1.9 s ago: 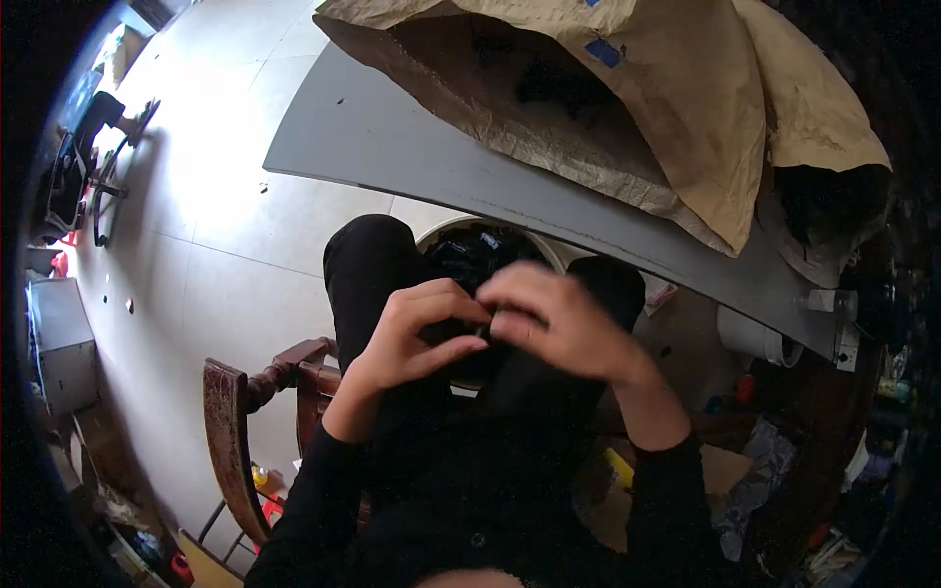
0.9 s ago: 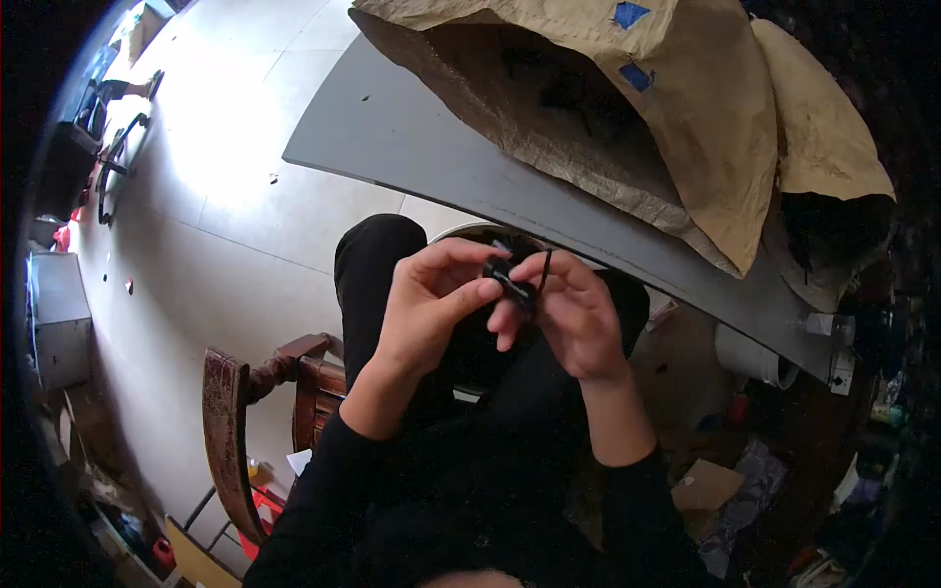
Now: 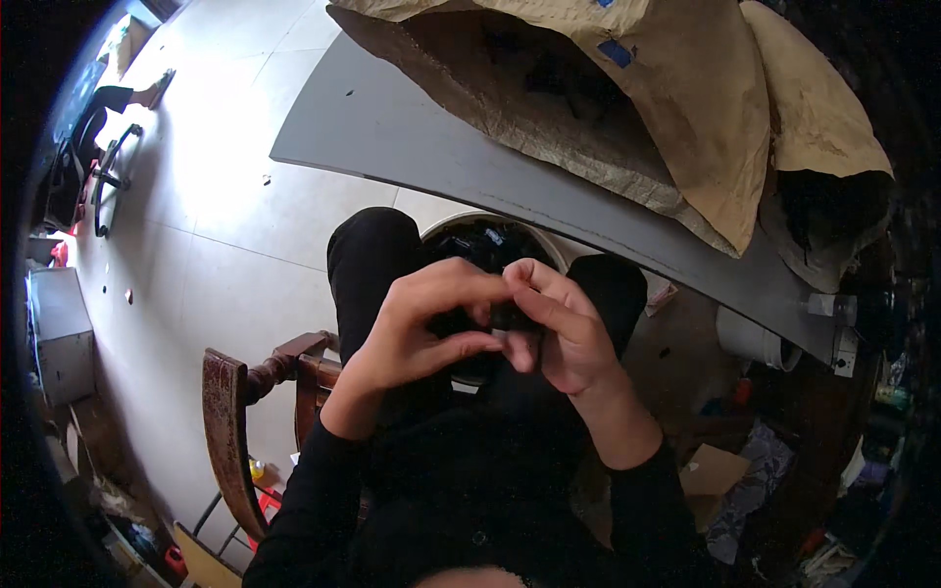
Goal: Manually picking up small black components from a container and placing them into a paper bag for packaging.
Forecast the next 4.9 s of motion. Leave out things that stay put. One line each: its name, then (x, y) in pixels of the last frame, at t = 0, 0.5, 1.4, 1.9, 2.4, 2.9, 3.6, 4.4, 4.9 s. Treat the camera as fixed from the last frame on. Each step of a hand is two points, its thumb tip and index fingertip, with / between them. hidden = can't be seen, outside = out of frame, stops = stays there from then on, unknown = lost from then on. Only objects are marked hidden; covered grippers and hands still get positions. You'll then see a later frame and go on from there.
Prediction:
small black plastic component: (504, 316) (498, 347) (414, 330) hidden hidden hidden hidden hidden hidden
small black plastic component: hidden hidden (550, 98) (476, 293) (486, 306) (479, 335) (485, 372) hidden hidden
left hand: (503, 342)/(504, 299) (497, 370)/(481, 331) (412, 281)/(427, 305) (471, 304)/(474, 275) (500, 329)/(492, 292) (465, 318)/(468, 311) (486, 391)/(476, 361) (430, 318)/(433, 326) (469, 298)/(472, 246)
right hand: (522, 290)/(510, 287) (524, 321)/(500, 324) (553, 102)/(559, 79) (556, 295)/(493, 266) (500, 301)/(507, 299) (467, 343)/(487, 313) (504, 358)/(491, 359) (559, 58)/(565, 38) (492, 286)/(464, 271)

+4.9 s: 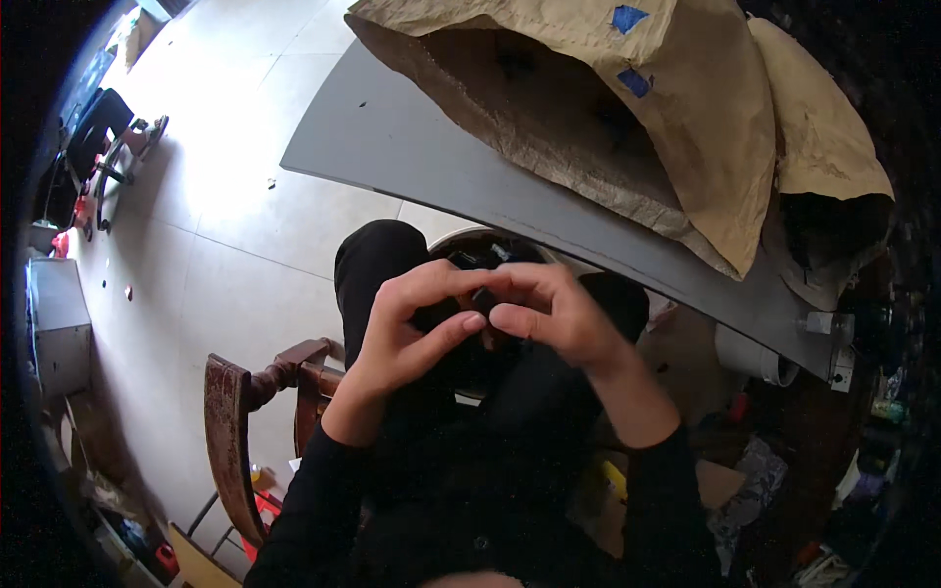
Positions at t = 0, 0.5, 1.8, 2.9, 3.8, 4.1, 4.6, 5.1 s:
small black plastic component: (484, 301) (482, 318) (496, 405) hidden hidden hidden hidden hidden
small black plastic component: hidden hidden hidden (490, 296) (498, 356) (498, 387) (481, 429) (475, 375)
left hand: (478, 318)/(482, 268) (492, 335)/(481, 306) (488, 422)/(492, 394) (478, 300)/(487, 260) (496, 386)/(488, 345) (502, 407)/(496, 376) (481, 450)/(483, 419) (477, 392)/(468, 362)
right hand: (502, 307)/(474, 291) (500, 316)/(485, 315) (502, 416)/(480, 403) (521, 277)/(504, 273) (541, 348)/(505, 344) (523, 357)/(504, 353) (506, 413)/(473, 424) (502, 308)/(500, 275)

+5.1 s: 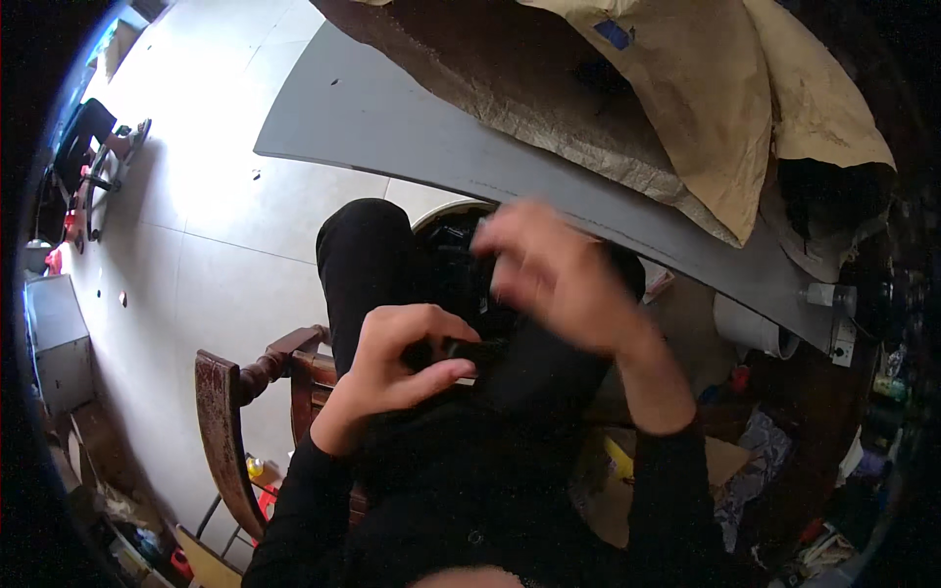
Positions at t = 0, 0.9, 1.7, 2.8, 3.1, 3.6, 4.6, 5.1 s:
small black plastic component: hidden (488, 206) (498, 312) (482, 356) (473, 408) (417, 339) hidden hidden
small black plastic component: hidden hidden hidden hidden hidden (587, 94) (490, 326) (483, 386)
left hand: (470, 374)/(460, 340) (466, 262)/(468, 229) (493, 326)/(499, 289) (483, 373)/(475, 337) (468, 424)/(474, 394) (427, 299)/(434, 319) (492, 341)/(508, 294) (476, 409)/(473, 381)
right hand: (495, 280)/(493, 244) (517, 214)/(515, 188) (507, 313)/(519, 304) (514, 309)/(498, 316) (477, 418)/(473, 404) (585, 97)/(597, 76) (503, 324)/(503, 313) (519, 361)/(484, 374)

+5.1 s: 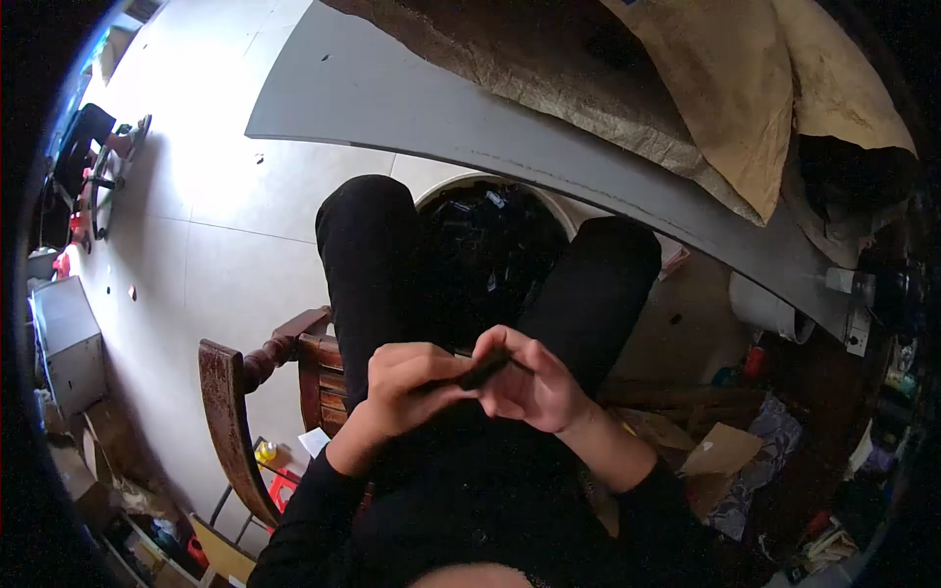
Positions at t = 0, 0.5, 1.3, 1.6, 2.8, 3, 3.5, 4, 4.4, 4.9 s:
large brown paper bag with blue tape: (620, 53) (620, 53) outside outside outside stops
small black plastic component: (482, 369) (467, 421) hidden hidden hidden hidden hidden hidden hidden hidden
small black plastic component: hidden hidden hidden hidden hidden hidden hidden hidden (496, 198) (484, 308)
left hand: (476, 392)/(472, 364) (460, 434)/(457, 408) (487, 283)/(497, 257) (479, 277)/(495, 251) (489, 295)/(498, 275) (496, 291)/(503, 275) (483, 284)/(490, 273) (474, 288)/(484, 279) (460, 266)/(461, 212) (484, 323)/(490, 280)
right hand: (519, 343)/(484, 356) (475, 422)/(466, 425) outside unknown

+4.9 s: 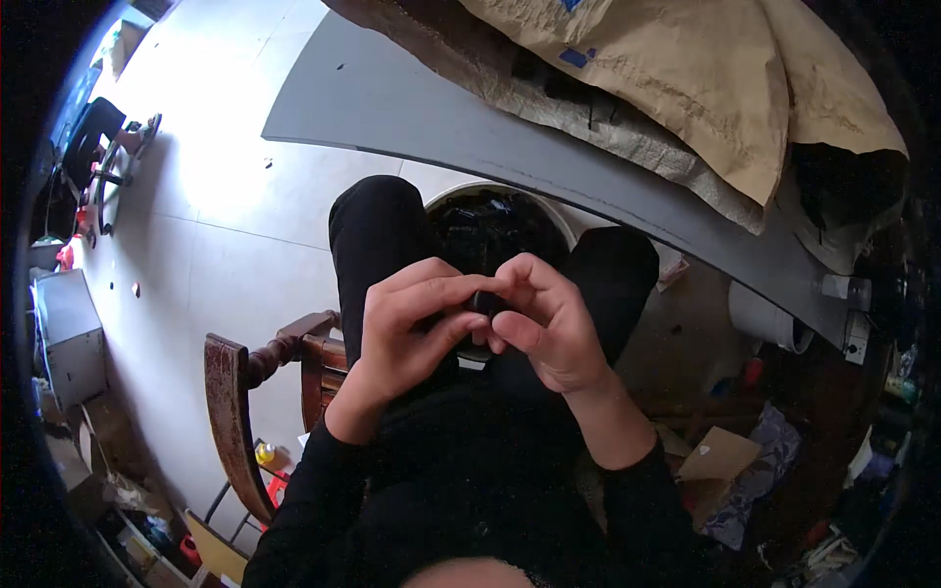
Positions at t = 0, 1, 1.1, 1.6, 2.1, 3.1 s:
small black plastic component: (487, 303) (493, 377) (482, 395) (465, 410) hidden hidden
small black plastic component: hidden hidden hidden (570, 89) (562, 99) (486, 293)
left hand: (486, 318)/(492, 277) (492, 401)/(482, 373) (483, 410)/(475, 383) (464, 422)/(464, 395) (431, 309)/(436, 328) (488, 307)/(480, 283)
right hand: (518, 320)/(497, 288) (507, 360)/(485, 362) (497, 372)/(481, 377) (470, 415)/(469, 408) (579, 105)/(579, 75) (502, 289)/(504, 285)

